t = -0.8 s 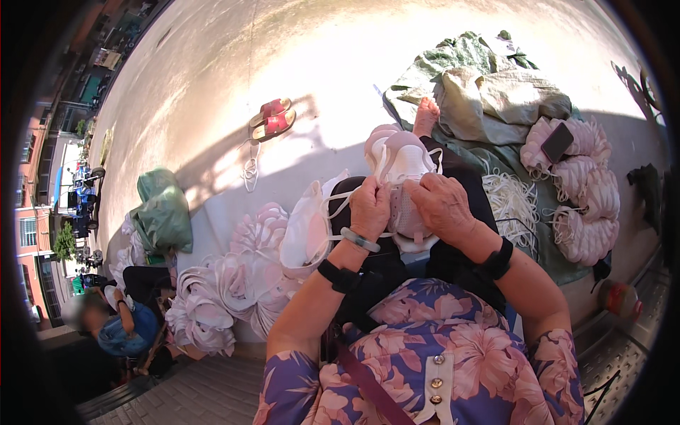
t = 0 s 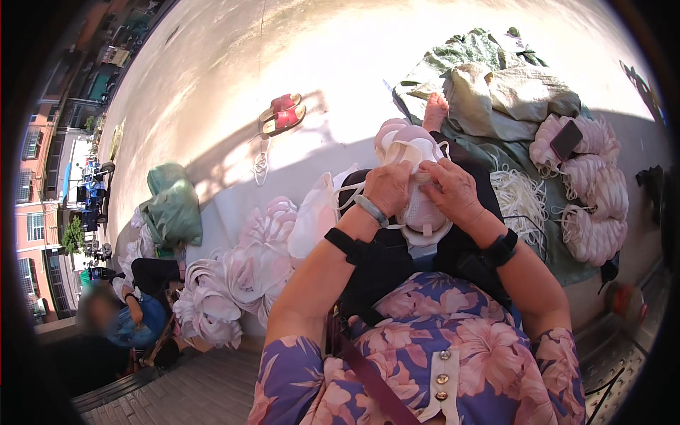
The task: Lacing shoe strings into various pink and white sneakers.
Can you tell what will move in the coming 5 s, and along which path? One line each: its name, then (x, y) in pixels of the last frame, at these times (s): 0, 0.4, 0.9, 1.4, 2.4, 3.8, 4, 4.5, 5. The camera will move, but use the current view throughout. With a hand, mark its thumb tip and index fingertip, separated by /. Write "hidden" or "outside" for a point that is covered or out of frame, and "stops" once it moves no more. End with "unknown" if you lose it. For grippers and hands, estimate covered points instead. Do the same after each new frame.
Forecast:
white shoelace: (356, 188) (356, 188) (360, 186) (360, 187) (446, 190) (419, 178) (411, 178) (411, 171) (435, 183)
left hand: (409, 175)/(407, 174) (412, 180)/(401, 171) (411, 198)/(404, 182) (402, 196)/(405, 178) (401, 194)/(391, 184) (410, 196)/(394, 180) (406, 191)/(393, 184) (392, 168)/(394, 176) (402, 182)/(397, 178)
right hand: (429, 187)/(424, 167) (434, 189)/(430, 170) (422, 190)/(424, 186) (415, 186)/(417, 185) (550, 231)/(552, 229) (430, 187)/(438, 172) (441, 183)/(445, 172) (437, 180)/(436, 171) (491, 191)/(493, 187)

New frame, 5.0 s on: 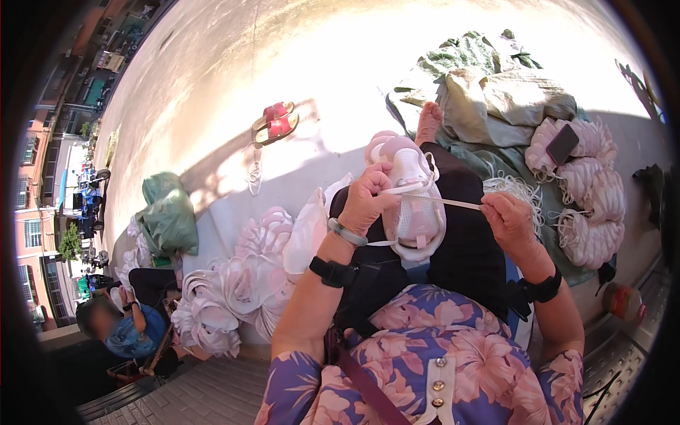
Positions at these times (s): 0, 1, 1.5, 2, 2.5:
white shoelace: (430, 199) (414, 200) (423, 197) (431, 197) (434, 195)
left hand: (396, 197)/(391, 193) (388, 205)/(388, 192) (417, 194)/(414, 187) (425, 196)/(421, 189) (427, 193)/(423, 184)
right hand: (487, 206)/(489, 202) (429, 219)/(430, 181) (428, 201)/(432, 190) (438, 202)/(438, 194) (440, 204)/(436, 193)

